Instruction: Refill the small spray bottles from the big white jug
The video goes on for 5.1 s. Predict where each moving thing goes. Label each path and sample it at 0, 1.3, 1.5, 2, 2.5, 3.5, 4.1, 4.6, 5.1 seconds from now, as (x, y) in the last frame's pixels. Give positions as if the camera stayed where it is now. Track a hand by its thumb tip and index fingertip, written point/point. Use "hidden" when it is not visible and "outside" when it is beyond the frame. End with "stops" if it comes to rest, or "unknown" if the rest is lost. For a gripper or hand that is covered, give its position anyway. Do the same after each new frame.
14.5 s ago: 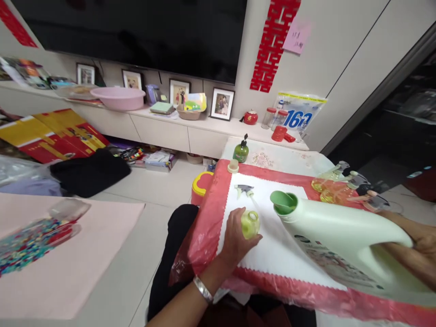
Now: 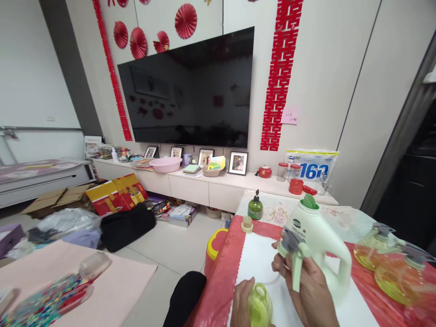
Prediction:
small yellow-green bottle: (260, 306) (258, 308) (257, 307) (255, 308) (253, 310) (261, 319) (260, 320) (258, 325) (257, 319)
grey trigger spray head: (292, 247) (267, 289) (264, 287) (260, 282) (258, 285) (259, 285) (257, 284) stops
right hand: (288, 250)/(284, 247) (268, 286)/(262, 273) (265, 288)/(259, 276) (263, 286)/(256, 276) (262, 291)/(256, 277) (263, 293)/(259, 289) (263, 295)/(256, 288) (260, 294)/(257, 283) (256, 296)/(255, 285)

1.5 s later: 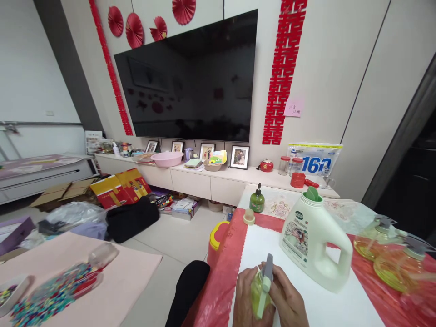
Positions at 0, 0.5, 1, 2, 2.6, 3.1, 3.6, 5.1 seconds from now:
small yellow-green bottle: (259, 294) (257, 295) (256, 296) (263, 305) stops
grey trigger spray head: (266, 276) (263, 271) (260, 274) (261, 274) (259, 273) (259, 271) (260, 270) (264, 271)
right hand: (267, 277)/(261, 265) (265, 275)/(258, 265) (264, 280)/(258, 267) (266, 282)/(262, 278) (265, 283)/(258, 276) (262, 283)/(259, 272) (258, 284)/(258, 274) (260, 286)/(255, 268)

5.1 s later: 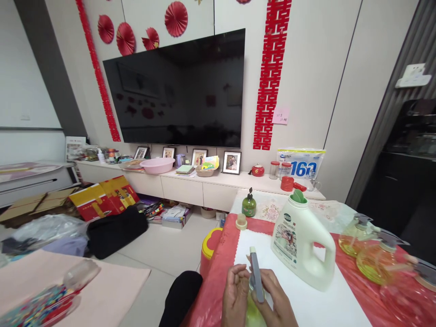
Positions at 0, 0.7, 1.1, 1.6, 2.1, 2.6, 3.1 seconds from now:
small yellow-green bottle: (253, 312) (253, 313) (252, 310) (252, 310) (251, 311) (248, 306) (269, 314)
grey trigger spray head: (255, 274) (255, 275) (254, 272) (254, 273) (252, 273) (255, 276) (268, 280)
left hand: (245, 275)/(245, 269) (246, 274)/(247, 268) (247, 275)/(244, 268) (247, 275)/(244, 268) (245, 272)/(245, 267) (251, 313)/(247, 278) unknown
right hand: (252, 290)/(247, 273) (254, 290)/(246, 274) (251, 287)/(249, 277) (251, 285)/(250, 277) (255, 293)/(249, 280) (259, 297)/(252, 282) outside/(278, 280)

